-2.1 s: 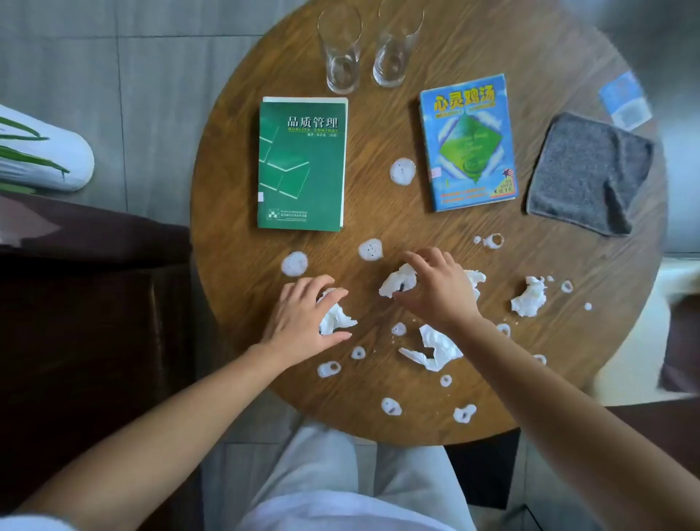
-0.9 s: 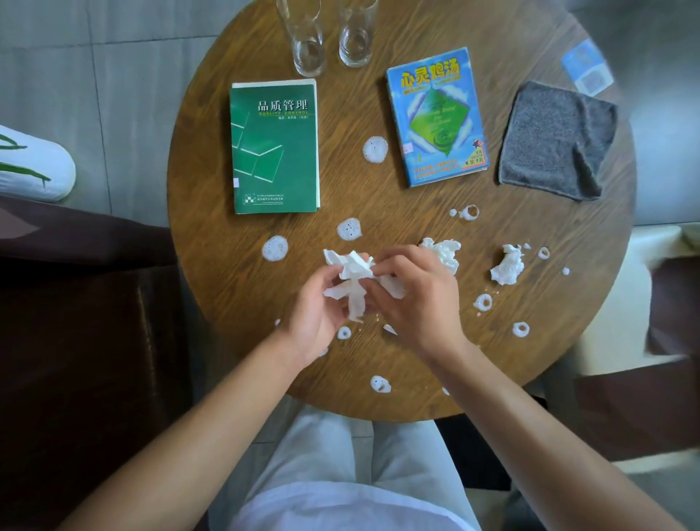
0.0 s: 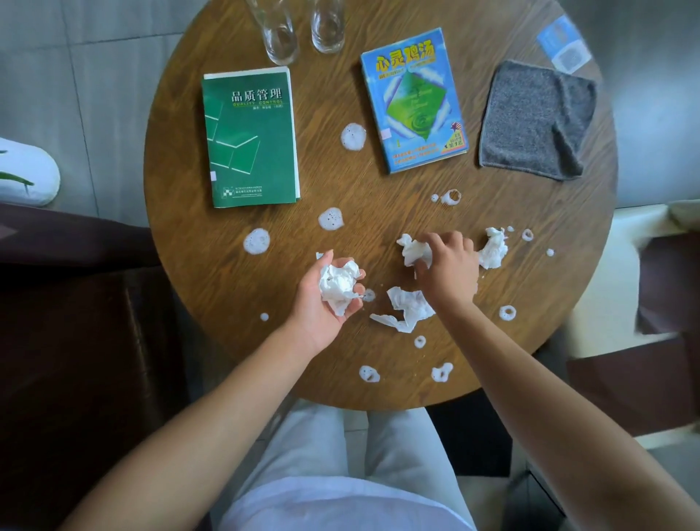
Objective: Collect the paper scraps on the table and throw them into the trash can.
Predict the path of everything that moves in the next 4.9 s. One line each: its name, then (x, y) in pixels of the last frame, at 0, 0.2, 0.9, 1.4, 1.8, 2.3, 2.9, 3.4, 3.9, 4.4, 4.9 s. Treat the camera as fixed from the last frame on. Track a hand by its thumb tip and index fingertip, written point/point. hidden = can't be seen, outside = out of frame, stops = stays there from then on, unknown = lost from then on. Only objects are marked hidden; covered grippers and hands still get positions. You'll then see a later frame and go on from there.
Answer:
crumpled white tissue: (339, 286) (343, 281) (374, 265) (386, 271) (391, 268) (411, 271) (381, 271) (374, 281) (381, 283) (386, 278) (373, 258)
crumpled white tissue: (416, 252) (404, 243) hidden hidden hidden hidden hidden hidden hidden hidden hidden
crumpled white tissue: (493, 250) (493, 250) (493, 250) (495, 245) (482, 251) (421, 254) hidden hidden hidden hidden hidden
crumpled white tissue: (408, 310) (408, 310) (408, 310) (408, 310) (408, 310) (408, 310) (408, 310) (405, 312) (417, 273) hidden hidden
left hand: (332, 256)/(352, 265) (340, 251)/(359, 260) (380, 239)/(386, 248) (391, 248)/(399, 255) (396, 243)/(406, 252) (432, 223)/(438, 242) (395, 250)/(398, 246) (386, 264)/(390, 253) (400, 256)/(400, 249) (402, 251)/(408, 241) (389, 229)/(384, 224)
right hand: (420, 260)/(424, 238) (413, 249)/(415, 236) (439, 259)/(435, 237) (491, 251)/(501, 229) (491, 253)/(494, 237) (422, 274)/(424, 271) (445, 292)/(451, 267) (417, 314)/(419, 305) (428, 272)/(435, 269) (406, 274)/(407, 272) (398, 279)/(414, 283)

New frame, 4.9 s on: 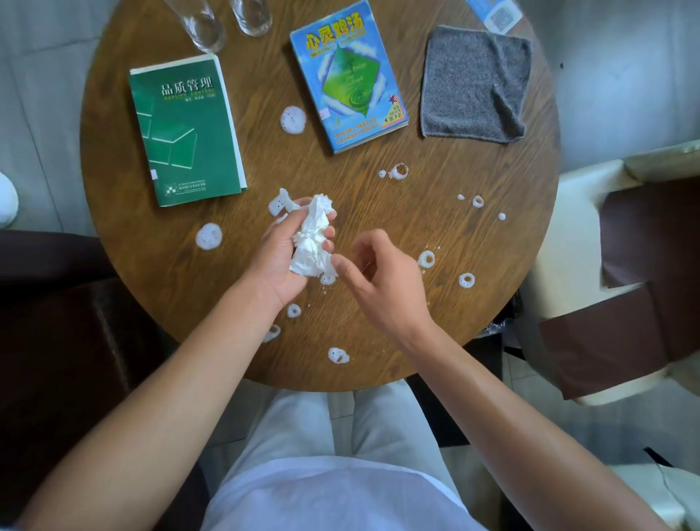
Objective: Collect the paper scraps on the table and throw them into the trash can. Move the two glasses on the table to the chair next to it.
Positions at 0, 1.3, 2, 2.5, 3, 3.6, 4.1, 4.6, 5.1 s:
crumpled white tissue: (312, 238) (398, 361) (480, 447) (511, 431) (508, 369) (485, 323) (487, 313) stops
left hand: (320, 206)/(321, 203) (406, 349)/(408, 335) (477, 429)/(485, 422) (509, 410)/(509, 407) (500, 359)/(500, 355) (480, 316)/(478, 316) (471, 308)/(462, 310) (479, 321)/(468, 318) (526, 370)/(525, 357)
right hand: (335, 254)/(354, 257) (419, 369)/(423, 334) (482, 452)/(486, 421) (511, 436)/(521, 412) (513, 373)/(514, 358) (490, 325)/(494, 316) (488, 321)/(492, 312) (507, 329)/(507, 323) (559, 392)/(566, 368)

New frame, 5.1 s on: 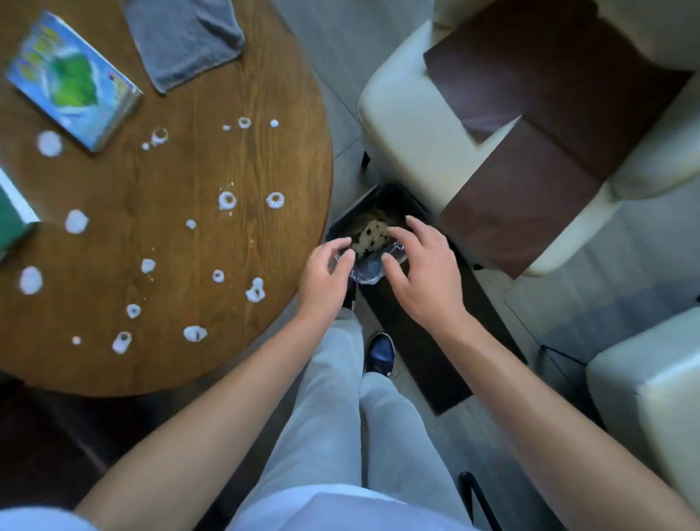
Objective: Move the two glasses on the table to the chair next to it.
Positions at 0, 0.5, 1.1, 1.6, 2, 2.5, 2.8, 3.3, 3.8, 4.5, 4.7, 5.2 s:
clear drinking glass: outside outside outside outside outside outside outside outside outside outside outside (23, 62)
left hand: (349, 250)/(352, 239) (220, 301)/(179, 262) outside outside outside outside outside outside outside outside outside outside
right hand: (387, 253)/(393, 227) (269, 287)/(275, 225) (80, 236)/(81, 172) (7, 153)/(15, 88) outside (2, 69)/(23, 25) outside/(2, 13) outside outside outside outside outside

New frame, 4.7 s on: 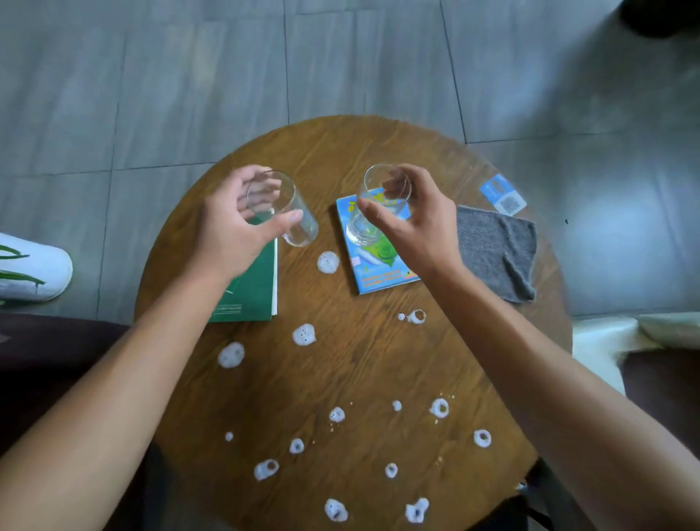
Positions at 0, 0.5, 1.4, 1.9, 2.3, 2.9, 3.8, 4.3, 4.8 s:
clear drinking glass: (283, 208) (345, 316) outside outside outside outside outside outside outside
clear drinking glass: (378, 203) (471, 348) outside outside outside outside outside outside outside
left hand: (300, 222)/(271, 178) (368, 355)/(351, 289) outside outside outside outside outside outside outside
right hand: (362, 201)/(391, 181) (457, 376)/(493, 326) outside outside outside outside outside outside outside

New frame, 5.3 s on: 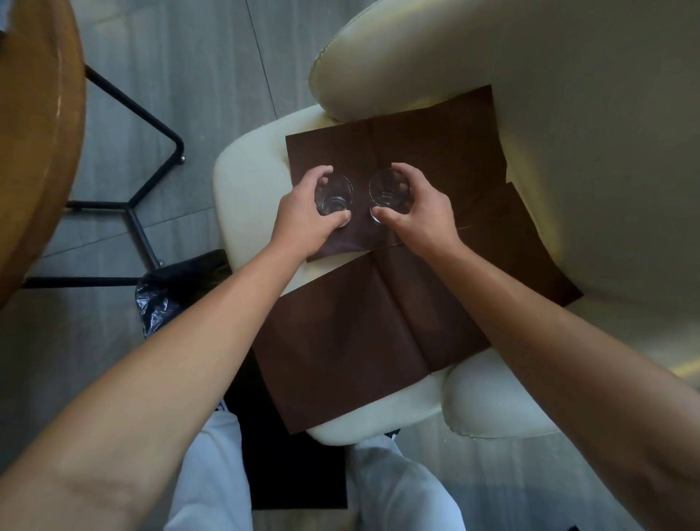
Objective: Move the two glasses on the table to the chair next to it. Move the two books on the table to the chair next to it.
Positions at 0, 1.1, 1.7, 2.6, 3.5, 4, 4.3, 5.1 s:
left hand: (349, 214)/(330, 170) (243, 187)/(223, 135) outside outside outside outside outside outside
right hand: (373, 210)/(394, 165) (322, 162)/(330, 117) outside outside outside outside outside outside

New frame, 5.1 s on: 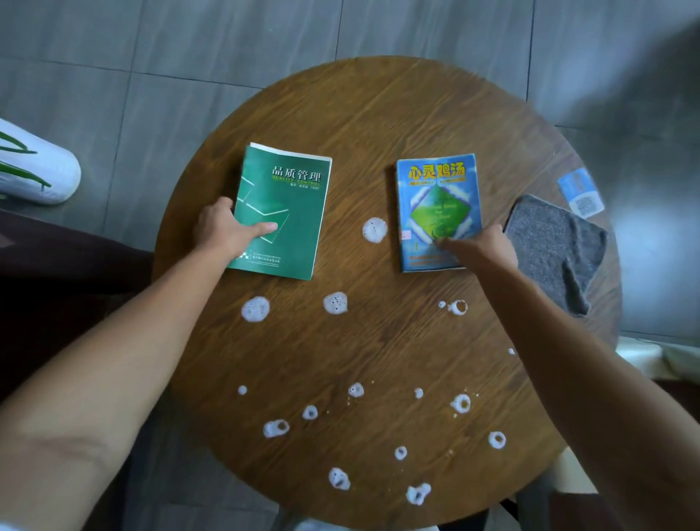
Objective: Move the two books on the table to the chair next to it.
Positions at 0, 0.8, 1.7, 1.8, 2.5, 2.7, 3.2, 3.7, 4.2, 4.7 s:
green book: (280, 212) (299, 224) (439, 454) (449, 494) outside outside outside outside outside (653, 527)
blue book with yellow title: (440, 212) (471, 215) (661, 474) (684, 519) outside outside outside outside outside outside
left hand: (274, 224)/(239, 213) (277, 236)/(263, 233) (415, 500)/(383, 430) outside/(394, 480) outside outside outside outside outside/(651, 530) outside/(632, 517)
right hand: (430, 240)/(479, 238) (496, 247)/(494, 247) outside outside outside outside outside outside outside outside

